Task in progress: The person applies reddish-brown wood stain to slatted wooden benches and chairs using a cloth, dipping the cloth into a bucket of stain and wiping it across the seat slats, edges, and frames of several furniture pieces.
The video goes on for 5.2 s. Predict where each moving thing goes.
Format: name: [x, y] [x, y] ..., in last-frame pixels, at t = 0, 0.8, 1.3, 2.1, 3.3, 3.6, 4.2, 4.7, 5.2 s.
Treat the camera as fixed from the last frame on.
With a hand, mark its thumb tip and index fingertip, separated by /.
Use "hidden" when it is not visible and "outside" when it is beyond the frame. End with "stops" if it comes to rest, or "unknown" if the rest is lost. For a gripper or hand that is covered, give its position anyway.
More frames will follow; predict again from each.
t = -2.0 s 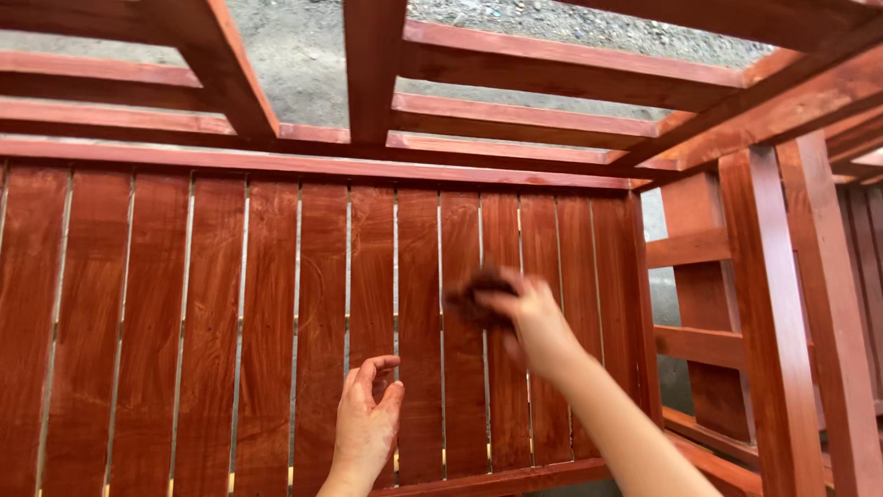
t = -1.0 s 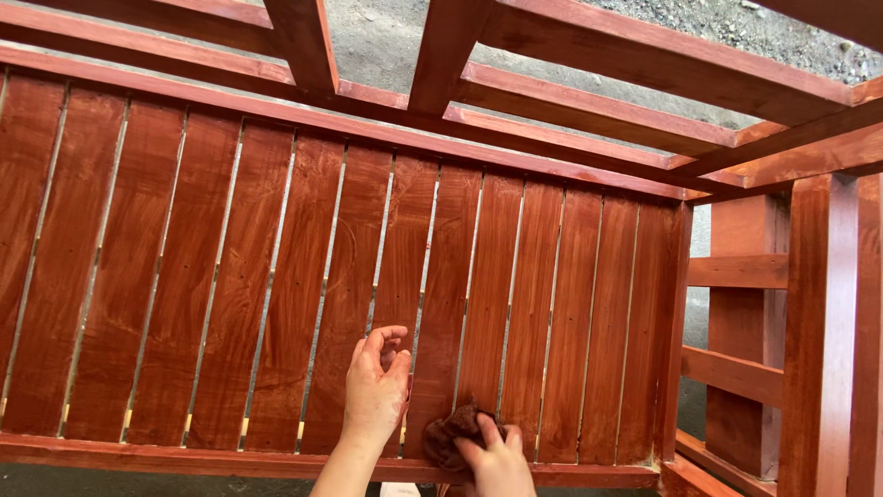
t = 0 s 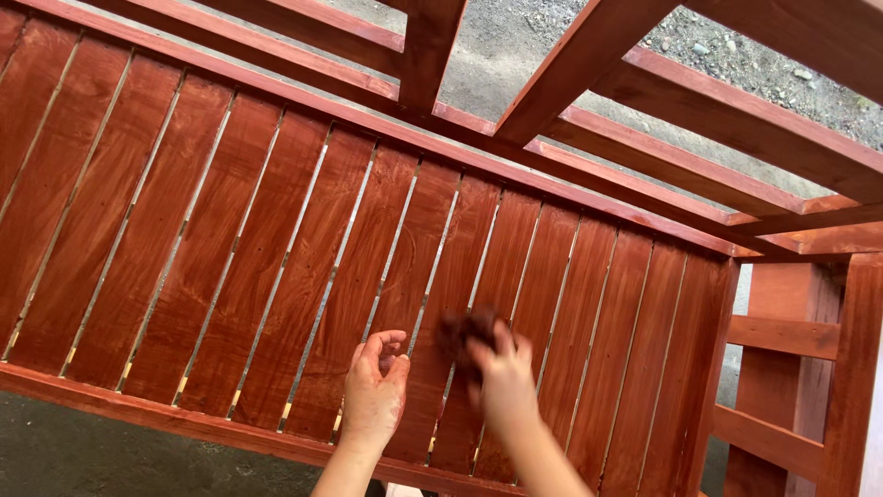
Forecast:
dark stain-soaked cloth: [469, 338] [467, 196] [440, 271] [430, 232] [375, 438] [401, 220] [372, 296] [335, 430] [365, 175]
left hand: [405, 358]/[402, 339] [373, 350]/[369, 331] [367, 355]/[364, 336] [357, 345]/[355, 326] [305, 342]/[313, 316] [290, 330]/[299, 307] [281, 318]/[288, 296] [283, 327]/[292, 304] [251, 313]/[257, 288]
right hand: [478, 387]/[471, 345] [475, 238]/[468, 195] [455, 321]/[445, 268] [443, 281]/[431, 231] [393, 458]/[386, 435] [411, 260]/[400, 218] [369, 347]/[368, 298] [327, 481]/[325, 439] [367, 206]/[360, 167]

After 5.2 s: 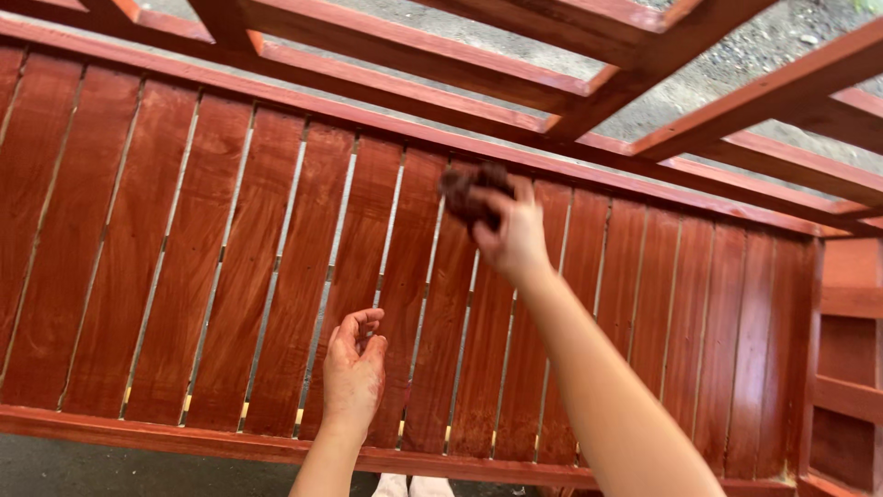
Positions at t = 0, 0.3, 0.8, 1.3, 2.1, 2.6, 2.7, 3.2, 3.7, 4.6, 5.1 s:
dark stain-soaked cloth: [475, 195] [458, 162] [412, 424] [424, 182] [395, 417] [389, 138] [393, 138] [373, 388] [341, 288] [311, 423] [282, 134]
left hand: [382, 339]/[380, 314] [368, 362]/[365, 339] [373, 342]/[370, 319] [349, 341]/[347, 319] [301, 342]/[304, 317] [271, 349]/[274, 325] [258, 354]/[261, 328] [252, 345]/[260, 320] [253, 331]/[260, 305] [247, 297]/[251, 272] [226, 303]/[229, 279]
right hand: [476, 224]/[471, 188] [461, 210]/[454, 171] [414, 457]/[400, 430] [435, 218]/[419, 188] [400, 453]/[387, 430] [403, 184]/[388, 138] [403, 180]/[391, 134] [386, 438]/[365, 396] [353, 322]/[341, 287] [306, 431]/[295, 408] [297, 187]/[283, 136]

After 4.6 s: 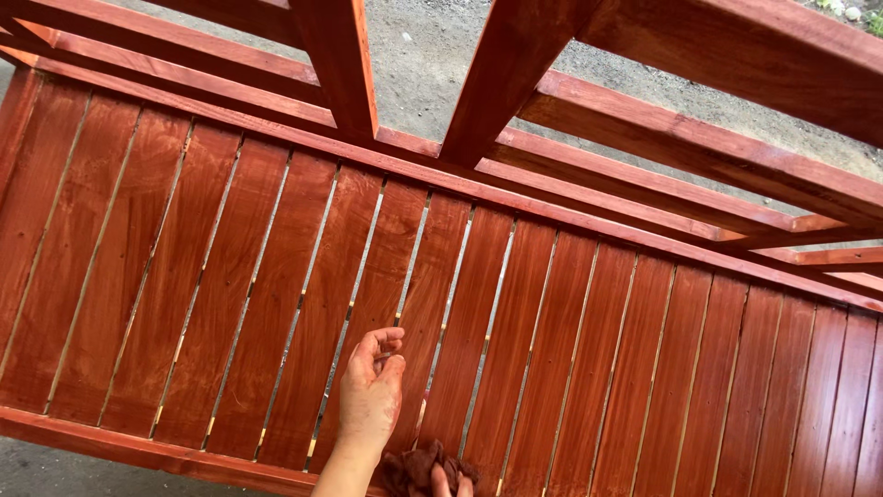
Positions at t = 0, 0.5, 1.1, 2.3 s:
dark stain-soaked cloth: [425, 471] [434, 207] [410, 410] [383, 354]
left hand: [399, 360]/[401, 336] [382, 365]/[382, 341] [356, 374]/[359, 349] [281, 378]/[290, 351]
right hand: [421, 478]/[410, 454] [441, 255]/[434, 209] [412, 457]/[395, 420] [388, 408]/[376, 349]

